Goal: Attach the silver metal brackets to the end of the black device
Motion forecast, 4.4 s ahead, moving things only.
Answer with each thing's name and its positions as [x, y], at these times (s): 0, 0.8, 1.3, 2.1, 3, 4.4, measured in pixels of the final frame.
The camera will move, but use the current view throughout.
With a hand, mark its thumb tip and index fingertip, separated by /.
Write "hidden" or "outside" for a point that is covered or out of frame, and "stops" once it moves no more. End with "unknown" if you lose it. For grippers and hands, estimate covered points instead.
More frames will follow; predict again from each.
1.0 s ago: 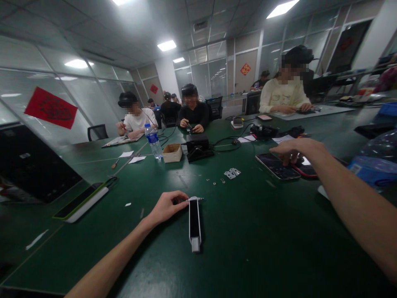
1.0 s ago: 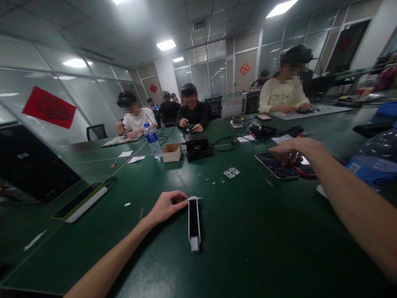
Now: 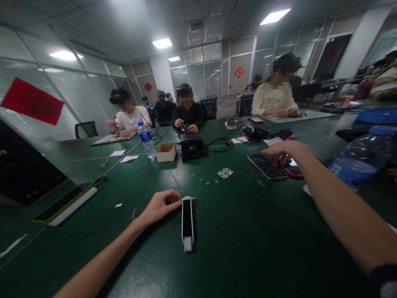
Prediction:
right hand: [256, 149]/[267, 156] [218, 175]/[215, 175] [221, 159]/[218, 158] [214, 162]/[214, 162] [206, 176]/[205, 177] [198, 179]/[199, 178]

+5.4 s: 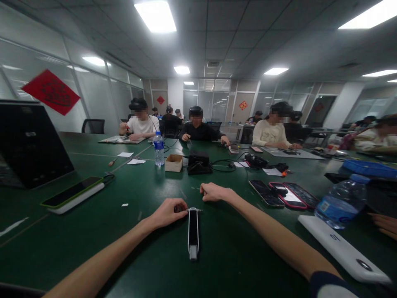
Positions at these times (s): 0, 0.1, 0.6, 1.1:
small silver nut: [201, 193] [200, 191] [201, 209] [200, 209]
right hand: [204, 200]/[200, 194] [204, 200]/[200, 194] [203, 207]/[201, 205] [202, 213]/[201, 208]

